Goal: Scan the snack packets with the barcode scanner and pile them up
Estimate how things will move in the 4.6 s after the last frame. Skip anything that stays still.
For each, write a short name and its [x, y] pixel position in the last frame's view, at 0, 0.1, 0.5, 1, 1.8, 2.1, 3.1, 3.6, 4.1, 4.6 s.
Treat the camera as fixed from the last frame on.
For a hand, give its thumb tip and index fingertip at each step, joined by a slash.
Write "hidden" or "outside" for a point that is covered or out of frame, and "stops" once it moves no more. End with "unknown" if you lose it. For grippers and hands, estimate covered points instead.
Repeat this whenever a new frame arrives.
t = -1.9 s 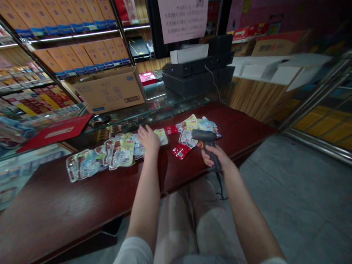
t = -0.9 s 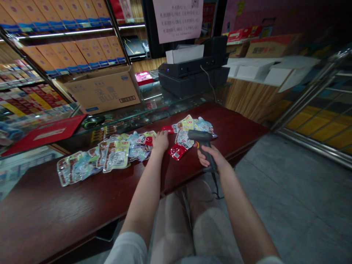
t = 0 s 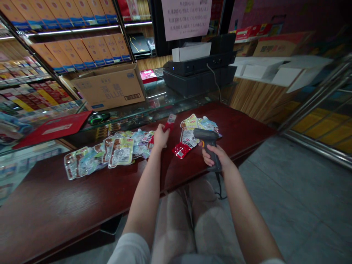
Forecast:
black handheld barcode scanner: [209, 141] [209, 141] [209, 141] [208, 141] [208, 142] [208, 141] [210, 142] [214, 138] [220, 131] [221, 133]
red snack packet: [170, 122] [164, 123] [166, 121] [168, 120] [167, 126] [155, 129] [130, 154] [132, 157] [133, 153] [133, 153]
red snack packet: [181, 150] [181, 150] [181, 150] [181, 150] [181, 150] [181, 150] [181, 150] [181, 150] [183, 150] [180, 136]
left hand: [168, 129]/[167, 128] [167, 125]/[165, 125] [163, 119]/[166, 118] [167, 122]/[168, 120] [166, 127]/[165, 123] [154, 130]/[151, 126] [160, 145]/[159, 140] [158, 143]/[156, 139] [184, 145]/[179, 143] [179, 134]/[176, 135]
right hand: [206, 145]/[201, 145] [206, 145]/[201, 145] [206, 146]/[200, 145] [205, 145]/[200, 146] [206, 146]/[200, 146] [205, 145]/[200, 146] [206, 144]/[201, 144] [211, 140]/[205, 141] [217, 133]/[213, 134] [217, 135]/[214, 137]

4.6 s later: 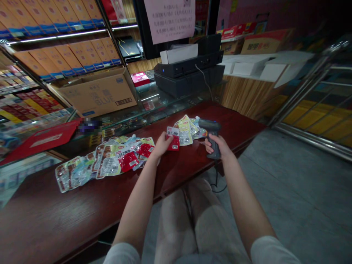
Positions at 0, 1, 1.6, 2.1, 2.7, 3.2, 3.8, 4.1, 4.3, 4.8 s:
black handheld barcode scanner: [212, 133] [191, 142] [193, 141] [192, 142] [192, 142] [193, 142] [194, 141] [197, 138] [201, 136] [216, 131]
red snack packet: [173, 139] [150, 127] [151, 128] [149, 133] [146, 146] [153, 147] [151, 152] [145, 154] [139, 154] [139, 154]
left hand: [173, 136]/[170, 138] [153, 125]/[150, 127] [154, 127]/[151, 129] [149, 129]/[148, 130] [147, 136]/[145, 130] [159, 143]/[154, 140] [156, 151]/[150, 145] [157, 146]/[150, 143] [166, 141]/[160, 139] [179, 139]/[172, 137]
right hand: [209, 135]/[206, 137] [188, 145]/[187, 147] [189, 145]/[188, 147] [189, 145]/[187, 146] [189, 145]/[187, 147] [190, 145]/[188, 146] [191, 145]/[189, 146] [194, 142]/[193, 145] [198, 139]/[194, 140] [212, 133]/[208, 134]

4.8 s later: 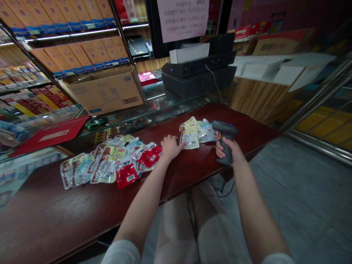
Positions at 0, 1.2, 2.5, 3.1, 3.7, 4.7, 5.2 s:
black handheld barcode scanner: [225, 136] [224, 136] [203, 142] [207, 138] [219, 135] stops
yellow and clear snack packet: [189, 139] [177, 129] [166, 125] [156, 136] [150, 147] [142, 148] [142, 148]
left hand: [184, 142]/[177, 139] [175, 137]/[173, 134] [164, 126]/[165, 126] [152, 133]/[149, 135] [144, 139]/[146, 131] [190, 135]/[184, 135] [195, 137]/[183, 134]
right hand: [221, 139]/[217, 139] [221, 140]/[216, 140] [199, 146]/[196, 147] [203, 142]/[201, 142] [215, 137]/[212, 138] [217, 136]/[213, 136] [217, 136]/[215, 139]

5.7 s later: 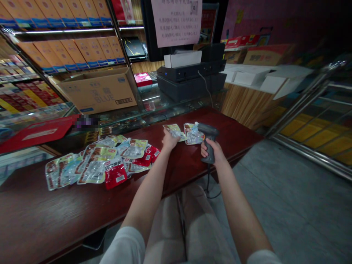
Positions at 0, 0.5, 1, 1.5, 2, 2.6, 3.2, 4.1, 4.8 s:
black handheld barcode scanner: [209, 137] [202, 138] [180, 145] [179, 146] [181, 146] [211, 137] [214, 138] [218, 135] [233, 134]
yellow and clear snack packet: [174, 133] [154, 126] [147, 130] [149, 132] [148, 132] [142, 141] [137, 145] [122, 150] [122, 150]
left hand: [180, 138]/[168, 129] [162, 136]/[158, 128] [153, 138]/[151, 132] [153, 140]/[154, 132] [151, 140]/[147, 132] [140, 144]/[143, 136] [152, 149]/[144, 145] [189, 136]/[184, 132] [199, 138]/[188, 131]
right hand: [205, 139]/[202, 138] [198, 140]/[197, 141] [176, 149]/[174, 149] [176, 150]/[176, 151] [177, 150]/[175, 148] [206, 139]/[205, 141] [210, 139]/[206, 139] [216, 136]/[212, 136] [229, 136]/[224, 134]

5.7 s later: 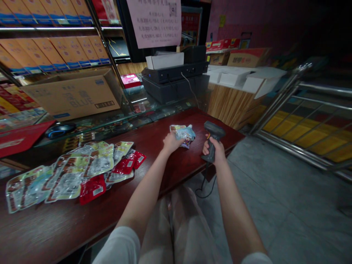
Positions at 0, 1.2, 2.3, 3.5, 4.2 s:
black handheld barcode scanner: [213, 137] [178, 137] [164, 147] [168, 143] [194, 136]
light blue spouted pouch: [185, 133] [131, 132] [138, 133] [109, 153] [110, 155]
left hand: [183, 139]/[176, 133] [145, 139]/[143, 134] [146, 142]/[145, 138] [129, 152]/[127, 148] [155, 144]/[150, 141]
right hand: [209, 138]/[207, 136] [174, 142]/[171, 141] [161, 152]/[158, 151] [165, 147]/[165, 149] [192, 137]/[188, 136]

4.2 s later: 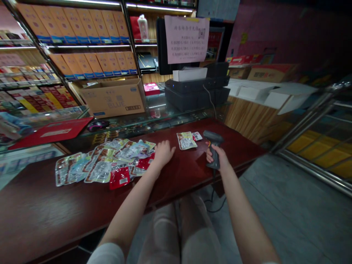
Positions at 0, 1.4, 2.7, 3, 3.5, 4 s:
yellow and clear snack packet: [186, 140] [177, 130] [159, 137] [144, 148] [139, 149] [130, 154]
left hand: [174, 147]/[169, 144] [181, 135]/[173, 129] [159, 142]/[152, 130] [138, 150]/[132, 138] [143, 153]/[142, 150] [147, 151]/[151, 146]

